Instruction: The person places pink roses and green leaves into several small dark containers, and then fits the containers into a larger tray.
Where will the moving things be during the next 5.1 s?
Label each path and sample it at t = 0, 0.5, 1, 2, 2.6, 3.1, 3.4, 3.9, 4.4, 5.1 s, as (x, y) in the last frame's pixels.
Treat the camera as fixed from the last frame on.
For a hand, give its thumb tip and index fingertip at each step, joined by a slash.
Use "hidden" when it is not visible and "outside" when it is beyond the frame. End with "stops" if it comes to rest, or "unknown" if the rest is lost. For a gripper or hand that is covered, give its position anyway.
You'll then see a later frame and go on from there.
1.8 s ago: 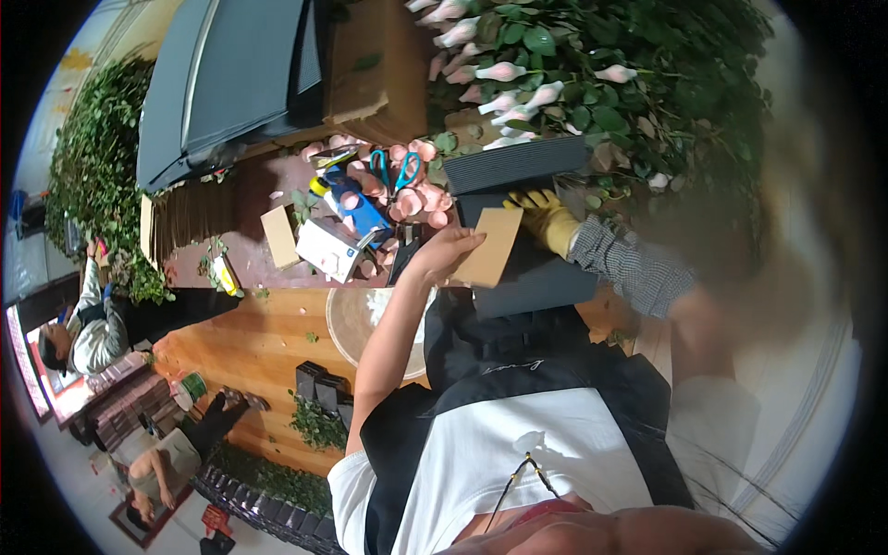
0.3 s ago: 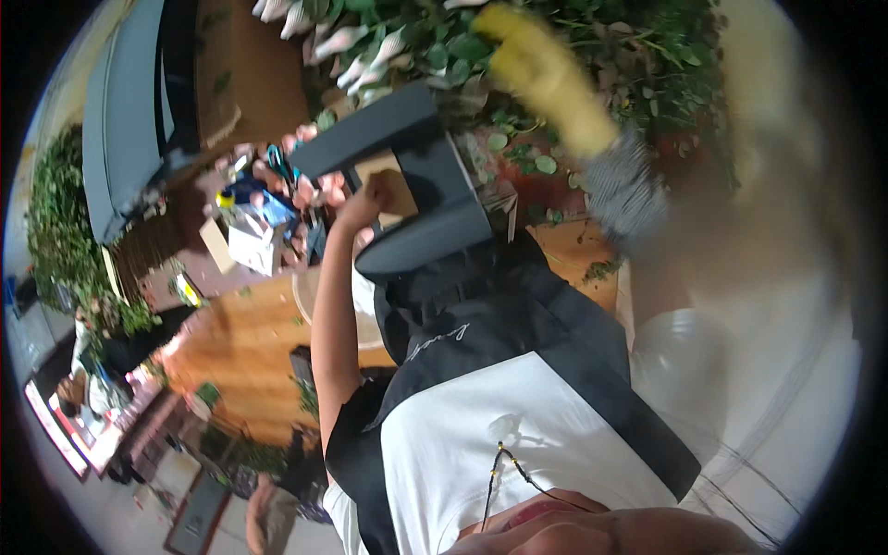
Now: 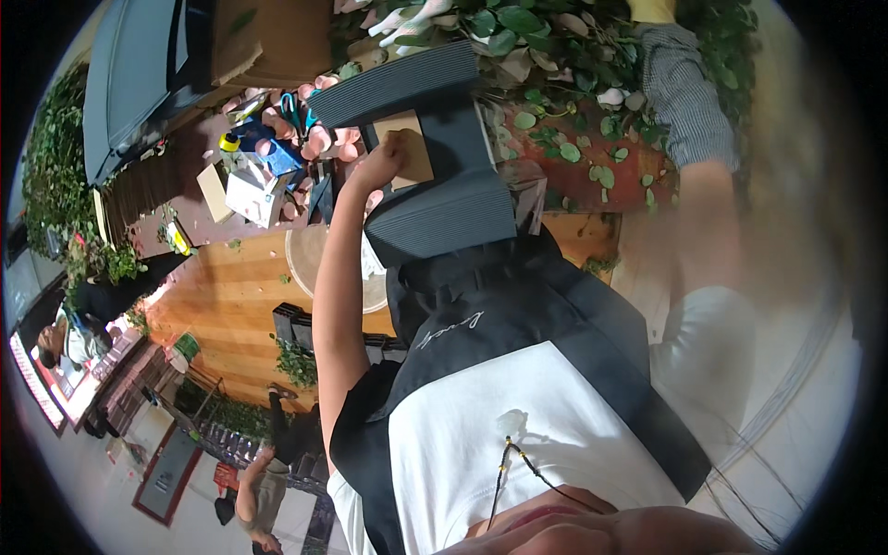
pink rose with leafy stem: hidden (481, 138) (498, 154) (499, 153) (499, 153) (499, 153) (499, 153) hidden hidden hidden
pink rose with leafy stem: hidden hidden hidden hidden hidden (616, 65) (585, 56) (482, 127) (479, 148) hidden
left hand: (405, 145)/(404, 130) (400, 127)/(419, 136) (420, 177)/(423, 157) (408, 174)/(411, 167) (418, 171)/(422, 161) (416, 170)/(420, 159) (416, 167)/(418, 157) (411, 165)/(414, 144) (413, 169)/(409, 149) (404, 176)/(403, 162)
right hand: outside (531, 122)/(518, 115) (545, 157)/(552, 135) (625, 73)/(631, 60) (599, 32)/(594, 7) (665, 82)/(664, 69) (679, 87)/(671, 71) (527, 140)/(516, 134) (640, 126)/(630, 102) (661, 86)/(673, 71)

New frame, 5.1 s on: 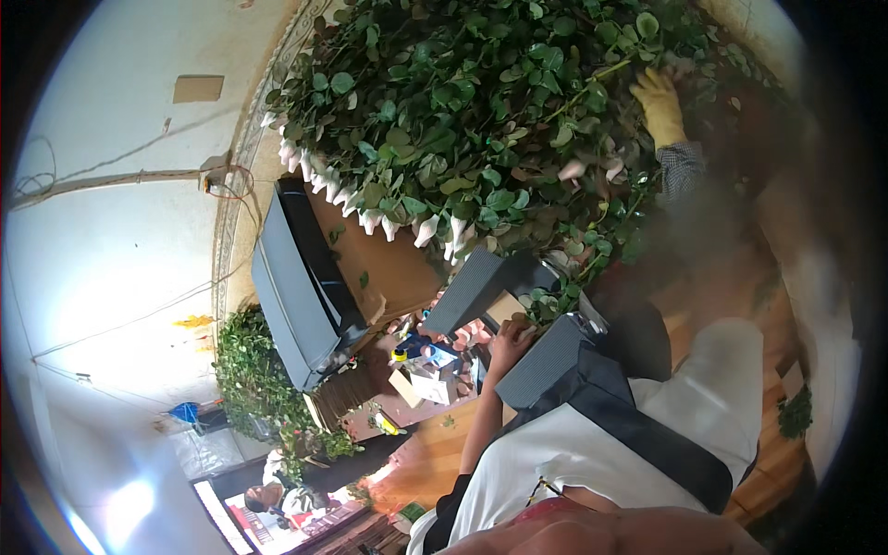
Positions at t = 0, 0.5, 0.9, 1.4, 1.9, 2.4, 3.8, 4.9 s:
pink rose with leafy stem: hidden hidden hidden (459, 133) (427, 221) (582, 241) hidden (583, 272)
right hand: (649, 104)/(641, 82) (659, 125)/(662, 111) (546, 134)/(532, 119) (474, 108)/(462, 102) (474, 173)/(456, 175) (605, 213)/(593, 209) (498, 289)/(478, 279) (434, 155)/(410, 146)

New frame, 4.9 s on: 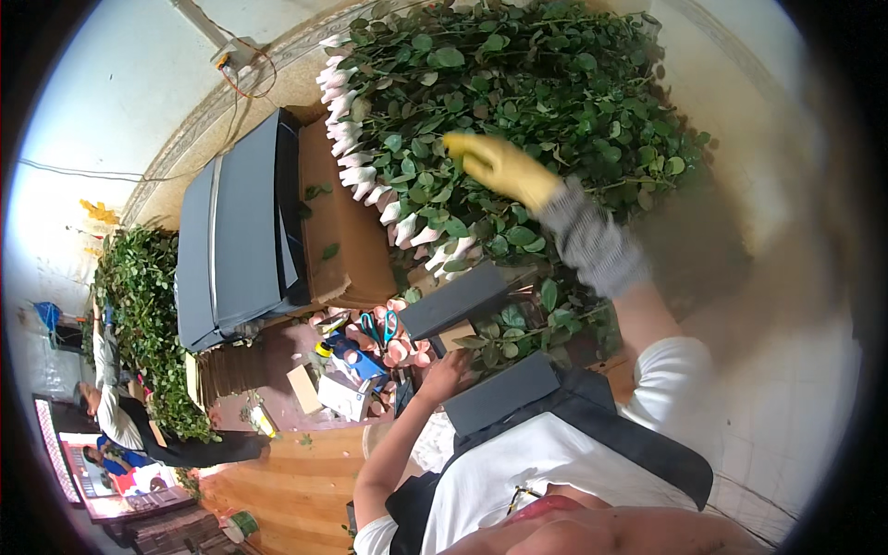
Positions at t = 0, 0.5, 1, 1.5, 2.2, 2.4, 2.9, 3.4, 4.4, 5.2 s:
pink rose with leafy stem: hidden (475, 163) (498, 177) (536, 305) (536, 325) (536, 325) hidden hidden hidden hidden
pink rose with leafy stem: hidden hidden hidden hidden hidden hidden (483, 238) (533, 316) (534, 321) hidden
pink rose with leafy stem: hidden hidden hidden hidden hidden hidden hidden hidden (490, 124) (533, 244)
left hand: (473, 375)/(472, 351) (477, 368)/(474, 345) (479, 362)/(472, 341) (484, 357)/(481, 343) (474, 364)/(472, 348) (471, 363)/(469, 346) (472, 365)/(463, 343) (471, 361)/(463, 336) (462, 363)/(457, 341) (480, 357)/(467, 335)
right hand: (476, 168)/(456, 148) (514, 146)/(509, 136) (550, 141)/(542, 136) (604, 251)/(589, 247) (571, 271)/(560, 253) (540, 176)/(527, 159) (618, 186)/(590, 173) (600, 295)/(595, 289) (554, 96)/(549, 90) (625, 229)/(615, 216)

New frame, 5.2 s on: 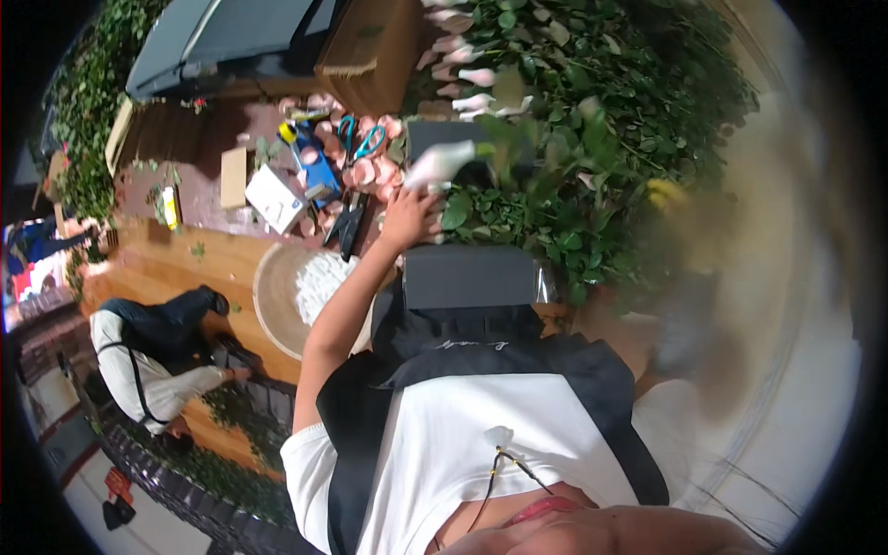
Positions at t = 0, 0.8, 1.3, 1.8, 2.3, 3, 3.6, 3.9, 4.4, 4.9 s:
pink rose with leafy stem: (562, 150) (503, 199) hidden hidden hidden hidden hidden hidden hidden hidden
bunch of white net bud sleeves: hidden (432, 206) (441, 199) (447, 198) (444, 192) (443, 196) (387, 205) (435, 193) (440, 197) (425, 204)
left hand: (436, 226)/(436, 196) (429, 217)/(425, 196) (437, 226)/(438, 224) (452, 222)/(436, 220) (452, 216)/(451, 216) (450, 214)/(446, 215) (395, 196)/(392, 201) (443, 193)/(434, 200) (441, 204)/(432, 202) (430, 201)/(431, 206)
right hand: (651, 195)/(647, 181) (554, 219)/(544, 189) (470, 243)/(472, 235) (475, 220)/(481, 206) (477, 211)/(479, 201) (482, 215)/(479, 202) (477, 219)/(472, 206) (484, 200)/(486, 185) (480, 206)/(488, 195) (478, 205)/(479, 197)

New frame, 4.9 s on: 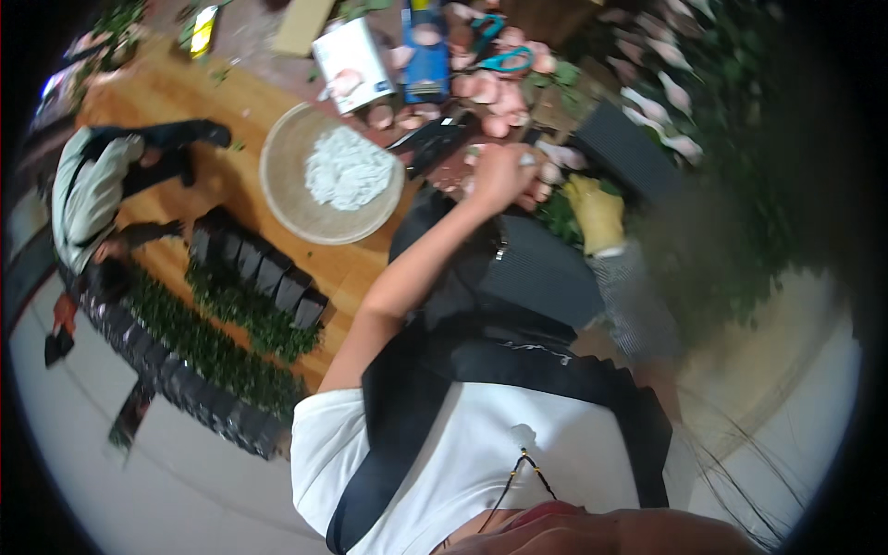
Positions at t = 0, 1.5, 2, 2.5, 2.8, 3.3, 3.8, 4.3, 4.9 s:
bunch of white net bud sleeves: (527, 161) (563, 159) hidden hidden hidden hidden hidden hidden hidden
left hand: (536, 162)/(533, 166) (575, 169)/(564, 161) (331, 176)/(304, 163) (512, 173)/(514, 167) (521, 170)/(529, 153) (510, 175)/(516, 168) (523, 203)/(529, 187) (514, 205)/(522, 188) (532, 163)/(523, 133)
right hand: (570, 187)/(574, 178) (588, 178)/(595, 176) (587, 191)/(591, 179) (580, 193)/(593, 189) (576, 191)/(596, 196) (563, 201)/(568, 187) (539, 199)/(544, 194) (542, 179)/(550, 164) (559, 190)/(566, 166)

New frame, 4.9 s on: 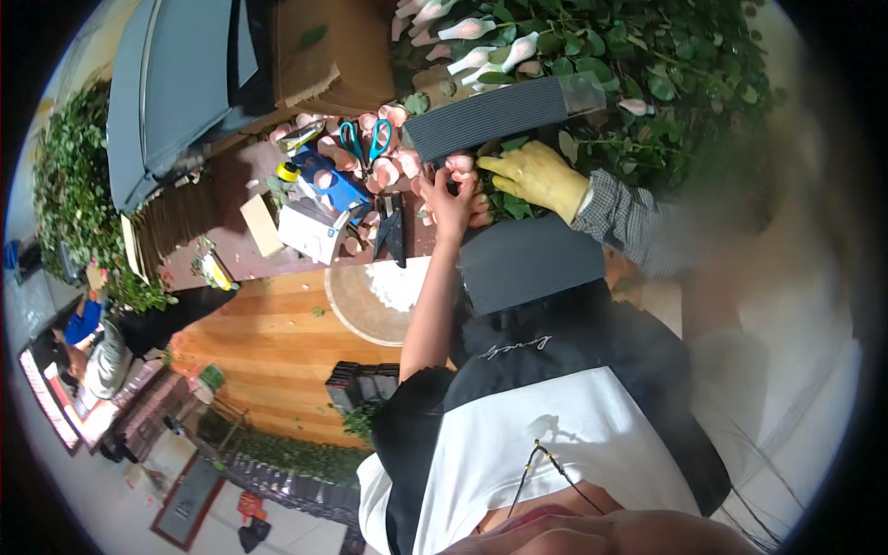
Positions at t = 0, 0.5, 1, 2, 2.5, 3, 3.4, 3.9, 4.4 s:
dark corrugated wrapping sheet: hidden hidden hidden (264, 5) (465, 84) (493, 121) (492, 125) (500, 139) (487, 155)
small brown cardboard piece: (261, 225) (261, 225) (261, 225) (261, 225) (261, 225) (261, 225) (258, 218) (244, 221) (468, 187)
left hand: (473, 178)/(447, 166) (472, 179)/(453, 168) (483, 184)/(484, 183) (486, 177)/(467, 162) (462, 198)/(454, 207) (464, 223)/(454, 221) (273, 205)/(252, 207) (270, 218)/(223, 224) (458, 184)/(455, 192)
right hand: (497, 181)/(484, 161) (485, 168)/(464, 154) (478, 177)/(450, 148) (332, 12)/(340, 4) (554, 174)/(570, 174) (503, 207)/(467, 166) (504, 205)/(470, 164) (503, 207)/(466, 166) (492, 194)/(486, 178)

